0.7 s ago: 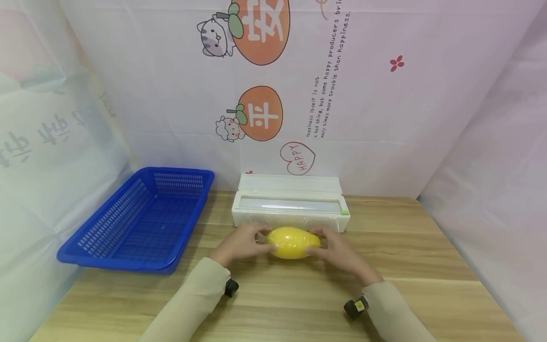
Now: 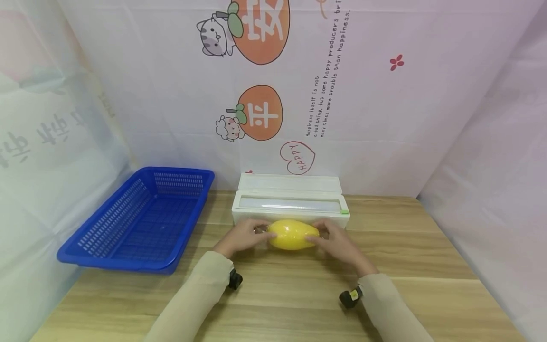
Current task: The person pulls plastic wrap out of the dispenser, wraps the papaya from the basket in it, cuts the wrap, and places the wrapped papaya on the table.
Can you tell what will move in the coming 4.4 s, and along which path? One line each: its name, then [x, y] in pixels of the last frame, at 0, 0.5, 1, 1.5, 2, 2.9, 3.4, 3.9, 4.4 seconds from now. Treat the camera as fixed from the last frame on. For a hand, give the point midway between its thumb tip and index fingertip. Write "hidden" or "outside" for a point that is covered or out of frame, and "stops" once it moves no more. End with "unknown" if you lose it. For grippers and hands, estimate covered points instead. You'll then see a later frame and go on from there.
left hand: [280, 231] [281, 230] [282, 231] [277, 228] [275, 224] [336, 213] [349, 213] stops
right hand: [314, 233] [314, 231] [315, 230] [340, 210] [346, 206] stops

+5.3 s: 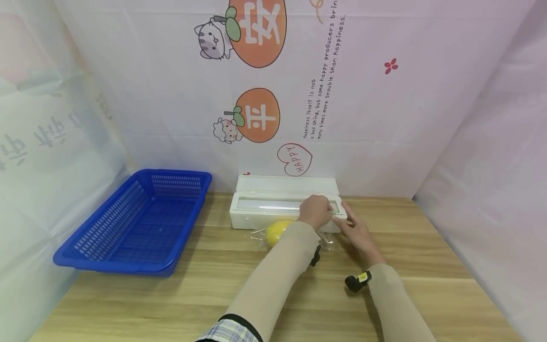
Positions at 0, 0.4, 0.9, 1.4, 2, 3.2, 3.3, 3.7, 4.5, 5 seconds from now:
green slide cutter: hidden hidden hidden hidden [312, 212] [295, 211] [293, 211] [289, 211] [276, 210] [266, 210]
left hand: [336, 212] [336, 211] [330, 211] [325, 211] [318, 211] [300, 211] [299, 211] [296, 211] [283, 210] [273, 210]

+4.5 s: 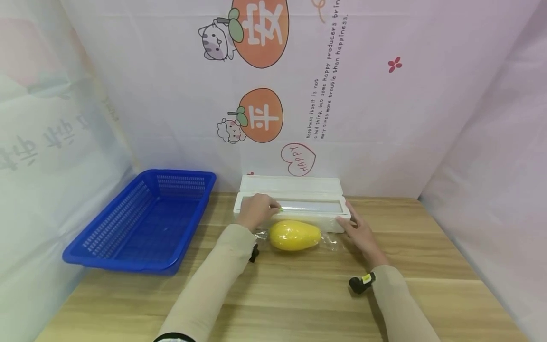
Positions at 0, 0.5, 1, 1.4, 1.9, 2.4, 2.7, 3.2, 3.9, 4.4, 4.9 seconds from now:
green slide cutter: [279, 210] [270, 210] [262, 210] [259, 210] [258, 209] [256, 210] [254, 209] [251, 210] [247, 208] [245, 208] [239, 207]
left hand: [286, 210] [276, 209] [270, 209] [266, 210] [263, 209] [262, 209] [259, 208] [257, 209] [251, 208] [250, 207] [246, 207]

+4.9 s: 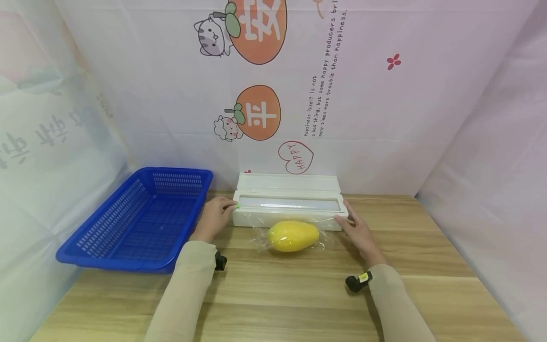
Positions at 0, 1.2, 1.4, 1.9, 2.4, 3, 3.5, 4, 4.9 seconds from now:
yellow papaya: [293, 237] [294, 234] [293, 233] [293, 235] [292, 241] [293, 254] [293, 258] [293, 248] [293, 247]
clear plastic wrap sheet: [291, 235] [294, 234] [293, 233] [293, 233] [292, 237] [289, 251] [295, 258] [295, 249] [293, 247]
left hand: [243, 206] [285, 221] [289, 233] [285, 235] [284, 240] [284, 249] [282, 251] [279, 240] [287, 247]
right hand: [347, 207] [326, 221] [312, 234] [311, 237] [310, 243] [313, 253] [315, 254] [316, 243] [307, 247]

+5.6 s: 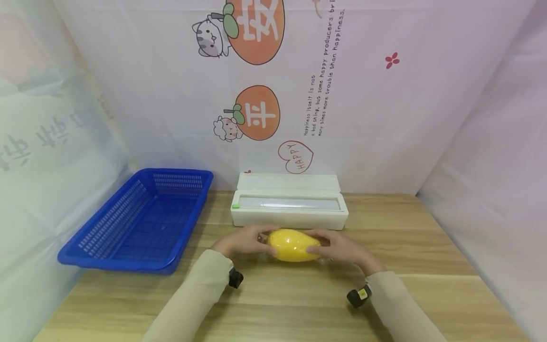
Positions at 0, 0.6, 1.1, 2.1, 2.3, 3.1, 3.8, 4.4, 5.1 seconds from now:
clear plastic wrap sheet: [293, 245] [297, 252] [297, 262] [291, 262] [291, 261] [291, 254] stops
left hand: [286, 240] [287, 243] [290, 247] [288, 276] [290, 279] [289, 271] [293, 263] [293, 268] [291, 264]
right hand: [310, 242] [310, 248] [309, 238] [301, 241] [302, 240] [304, 251] [296, 250] stops

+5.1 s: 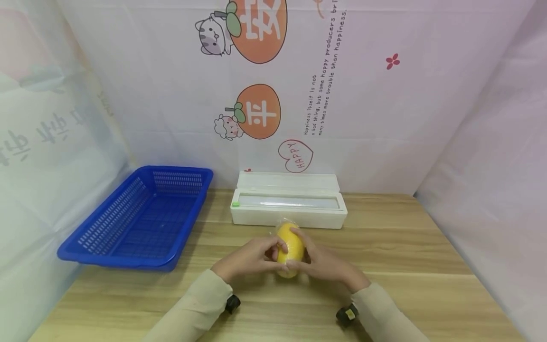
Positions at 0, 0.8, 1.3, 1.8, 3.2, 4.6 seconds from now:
left hand: [291, 262] [291, 263] [292, 262] [293, 262] [277, 233] [298, 227]

